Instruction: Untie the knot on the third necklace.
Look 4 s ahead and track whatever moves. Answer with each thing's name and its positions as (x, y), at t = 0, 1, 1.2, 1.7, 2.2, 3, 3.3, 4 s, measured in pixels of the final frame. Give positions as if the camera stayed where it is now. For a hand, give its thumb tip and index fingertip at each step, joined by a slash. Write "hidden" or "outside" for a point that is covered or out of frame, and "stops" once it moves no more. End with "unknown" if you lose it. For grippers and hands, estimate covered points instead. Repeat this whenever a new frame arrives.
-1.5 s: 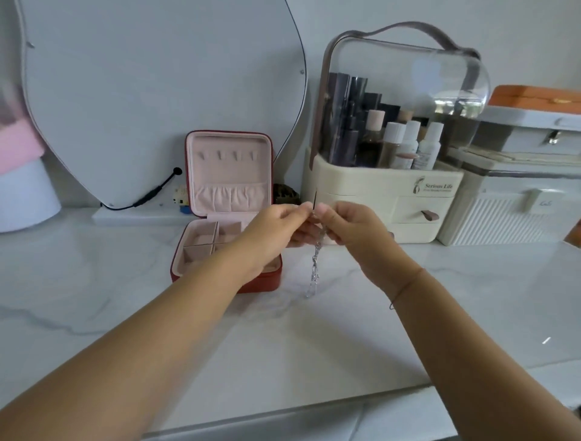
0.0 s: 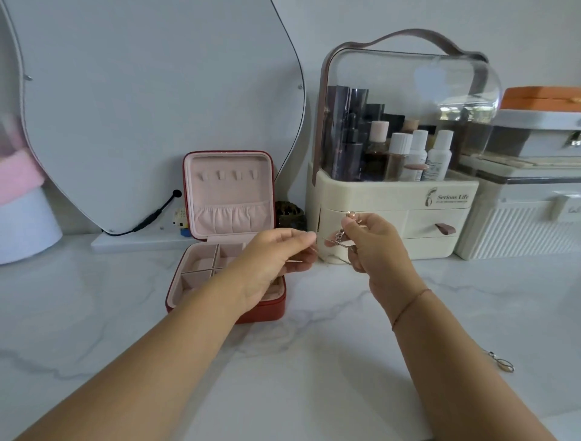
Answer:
tangled silver necklace chains: (339, 238) (339, 238) (327, 239) (325, 252) (315, 232) (331, 235) (340, 234) (334, 230)
left hand: (315, 236)/(320, 245) (318, 239)/(317, 252) (328, 240)/(330, 237) (334, 248)/(333, 242) (314, 239)/(321, 243) (311, 224)/(314, 226) (314, 229)/(313, 238) (314, 226)/(315, 236)
right hand: (345, 217)/(343, 221) (344, 204)/(347, 203) (328, 207)/(335, 204) (322, 211)/(332, 210) (340, 202)/(341, 213) (336, 215)/(341, 227) (340, 209)/(347, 219) (347, 207)/(352, 219)

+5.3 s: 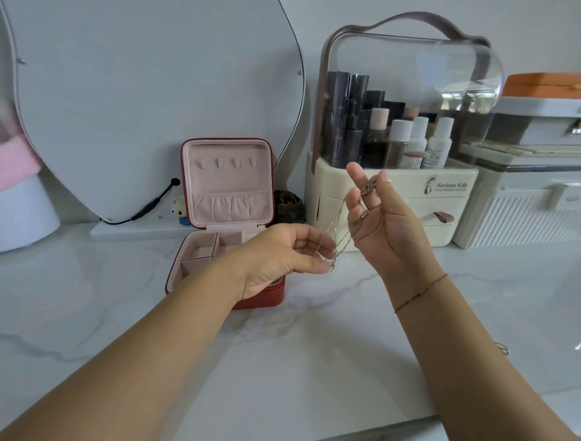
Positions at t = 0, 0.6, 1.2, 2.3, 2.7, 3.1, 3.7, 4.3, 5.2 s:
tangled silver necklace chains: (350, 218) (348, 225) (349, 211) (339, 223) (328, 242) (313, 234) (317, 240) (311, 235) (319, 231)
left hand: (325, 273)/(335, 248) (318, 228)/(319, 229) (323, 238)/(307, 228) (305, 240)/(317, 226) (334, 230)/(335, 226) (316, 226)/(319, 222) (315, 225)/(321, 227) (311, 216)/(318, 223) (313, 219)/(315, 224)
right hand: (377, 170)/(361, 171) (359, 182)/(356, 191) (385, 178)/(381, 191) (357, 175)/(359, 186) (322, 193)/(334, 206) (320, 197)/(325, 208) (320, 205)/(322, 216) (316, 213)/(309, 217) (325, 202)/(330, 213)

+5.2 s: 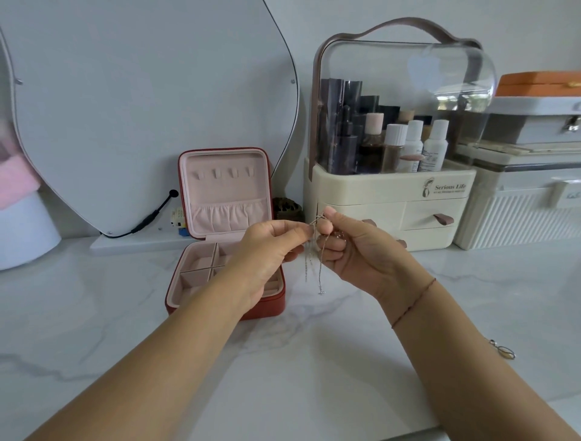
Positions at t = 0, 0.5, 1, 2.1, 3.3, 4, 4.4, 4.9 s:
tangled silver necklace chains: (318, 238) (319, 215) (327, 218) (331, 227) (342, 224) (327, 233) (309, 250) (296, 243)
left hand: (311, 226)/(314, 232) (282, 205)/(287, 207) (295, 212)/(301, 218) (320, 231)/(319, 220) (270, 193)/(270, 209) (308, 225)/(312, 228) (315, 226)/(316, 221) (307, 218)/(312, 225)
right hand: (322, 209)/(328, 220) (336, 208)/(343, 216) (341, 208)/(346, 217) (334, 198)/(327, 195) (347, 196)/(343, 205) (338, 191)/(334, 194) (318, 207)/(318, 210) (309, 231)/(301, 227)

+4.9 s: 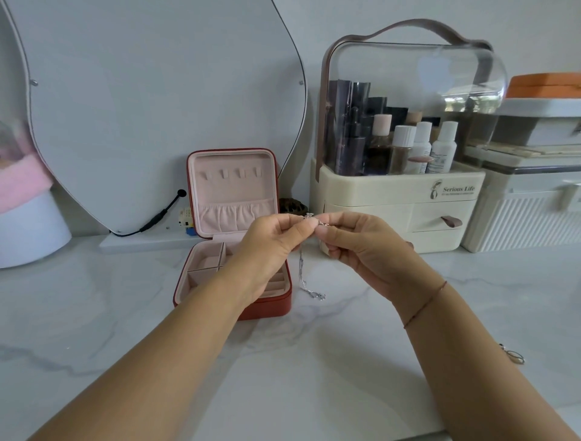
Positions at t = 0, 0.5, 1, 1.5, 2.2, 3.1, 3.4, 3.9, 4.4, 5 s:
tangled silver necklace chains: (303, 244) (316, 233) (324, 219) (326, 227) (333, 207) (354, 208) (347, 213) (346, 216) (358, 205) (318, 236)
left hand: (314, 219)/(319, 226) (315, 231)/(322, 235) (310, 226)/(317, 228) (319, 230)/(322, 237) (285, 196)/(281, 209) (308, 235)/(316, 235) (286, 200)/(291, 210) (288, 204)/(290, 207) (297, 219)/(299, 231) (322, 224)/(324, 215)
right hand: (317, 232)/(308, 227) (326, 218)/(322, 225) (339, 206)/(342, 214) (342, 199)/(345, 204) (352, 203)/(353, 210) (368, 198)/(370, 202) (359, 204)/(360, 210) (363, 203)/(362, 209) (382, 188)/(382, 193) (320, 214)/(317, 207)

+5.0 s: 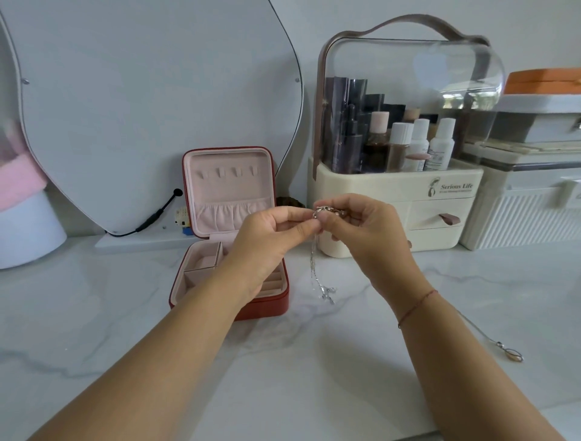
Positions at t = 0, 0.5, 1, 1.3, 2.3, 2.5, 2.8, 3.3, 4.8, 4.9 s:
left hand: (318, 223)/(321, 214) (309, 222)/(315, 224) (313, 222)/(321, 223) (312, 230)/(321, 233) (317, 224)/(322, 226) (304, 219)/(310, 218) (304, 221)/(311, 216) (306, 215)/(315, 222) (309, 232)/(311, 241) (308, 231)/(311, 241)
right hand: (317, 212)/(314, 205) (316, 214)/(314, 214) (318, 219)/(311, 220) (321, 211)/(315, 220) (323, 210)/(320, 218) (321, 215)/(322, 223) (324, 213)/(320, 219) (325, 214)/(326, 205) (324, 218)/(323, 210) (321, 218)/(322, 212)

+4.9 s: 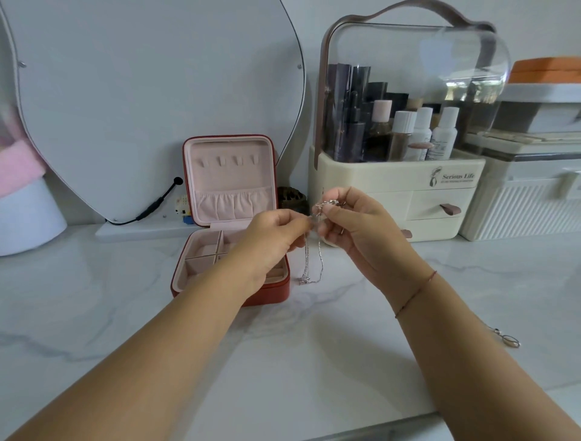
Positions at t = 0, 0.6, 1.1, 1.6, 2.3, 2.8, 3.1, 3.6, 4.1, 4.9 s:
tangled silver necklace chains: (317, 225) (316, 202) (339, 208) (326, 226) (311, 237) (319, 231) (325, 222) (326, 221) stops
left hand: (310, 219)/(312, 229) (278, 187)/(292, 189) (273, 192)/(284, 198) (318, 203)/(325, 200) (310, 215)/(321, 214) (312, 209)/(325, 211) (310, 221)/(321, 229) (297, 208)/(301, 210) (316, 223)/(320, 220) (324, 228)/(318, 223)
right hand: (323, 206)/(323, 200) (361, 201)/(360, 200) (366, 193)/(365, 191) (332, 188)/(333, 187) (314, 210)/(307, 207) (325, 201)/(320, 198) (336, 190)/(333, 193) (332, 193)/(328, 195) (348, 183)/(347, 188) (344, 185)/(342, 190)

